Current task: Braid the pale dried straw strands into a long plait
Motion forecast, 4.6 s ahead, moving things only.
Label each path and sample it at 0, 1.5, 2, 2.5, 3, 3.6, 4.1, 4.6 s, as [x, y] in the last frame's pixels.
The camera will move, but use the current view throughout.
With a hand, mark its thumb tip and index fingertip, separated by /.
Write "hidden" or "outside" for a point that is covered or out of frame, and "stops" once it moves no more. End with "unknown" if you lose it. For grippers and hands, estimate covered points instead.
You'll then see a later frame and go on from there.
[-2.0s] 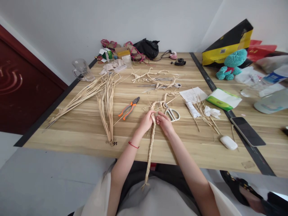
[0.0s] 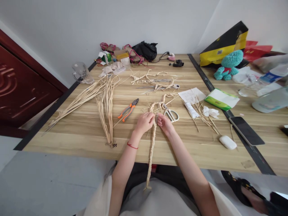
long braided straw plait: [152, 150] [144, 149] [143, 149] [148, 148] [149, 149] stops
left hand: [152, 119]/[154, 120] [158, 118]/[156, 117] [156, 117]/[158, 117] [151, 113]/[152, 113] [154, 113]/[154, 114] stops
right hand: [158, 116]/[160, 117] [160, 116]/[160, 114] [159, 115]/[158, 116] [156, 117]/[153, 118] [155, 118]/[154, 120] [157, 116]/[155, 120] [157, 117]/[156, 121] [157, 118]/[158, 119]

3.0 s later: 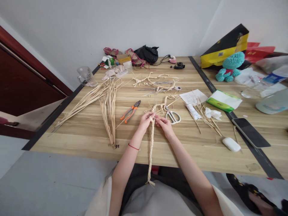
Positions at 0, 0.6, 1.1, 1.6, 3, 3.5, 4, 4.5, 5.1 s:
right hand: [156, 120]/[155, 121] [158, 117]/[157, 121] [159, 118]/[158, 122] [158, 119]/[160, 120] [162, 116]/[159, 115] [163, 115]/[161, 115] [161, 118]/[160, 115] [159, 119]/[161, 116] [158, 120]/[158, 116]

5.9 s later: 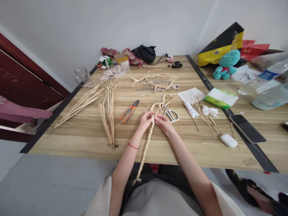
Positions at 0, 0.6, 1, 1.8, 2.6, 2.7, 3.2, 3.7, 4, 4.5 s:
long braided straw plait: [146, 149] [146, 149] [146, 148] [146, 148] [146, 149] [146, 149] [151, 150] [158, 152] stops
left hand: [156, 117]/[156, 114] [156, 117]/[155, 115] [156, 117]/[155, 116] [157, 116]/[156, 117] [157, 117]/[156, 116] [157, 117]/[156, 116] [160, 120]/[160, 119] [162, 121]/[160, 121] [162, 122]/[155, 120] [161, 122]/[155, 121]

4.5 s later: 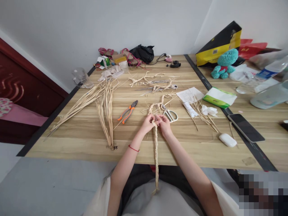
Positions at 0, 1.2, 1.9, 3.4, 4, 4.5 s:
long braided straw plait: [156, 154] [157, 151] [154, 150] [150, 149] [146, 144] [146, 144]
left hand: [160, 123]/[154, 121] [160, 121]/[159, 122] [154, 121]/[157, 122] [157, 119]/[158, 121] [158, 118]/[157, 120] [156, 116]/[156, 120]
right hand: [157, 117]/[158, 117] [159, 115]/[159, 117] [159, 117]/[157, 116] [159, 116]/[159, 117] [162, 114]/[162, 116] [163, 114]/[162, 115]

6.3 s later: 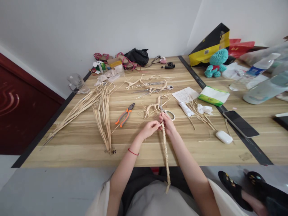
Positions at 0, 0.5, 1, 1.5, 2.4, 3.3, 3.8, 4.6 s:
long braided straw plait: [166, 153] [162, 150] [166, 148] stops
left hand: [161, 125]/[161, 130] [159, 122]/[158, 126] [154, 119]/[152, 124] [156, 120]/[155, 124] [155, 119]/[154, 122] [155, 119]/[154, 123] stops
right hand: [162, 114]/[161, 114] [159, 114]/[157, 117] [154, 118]/[154, 121] [155, 118]/[156, 120] stops

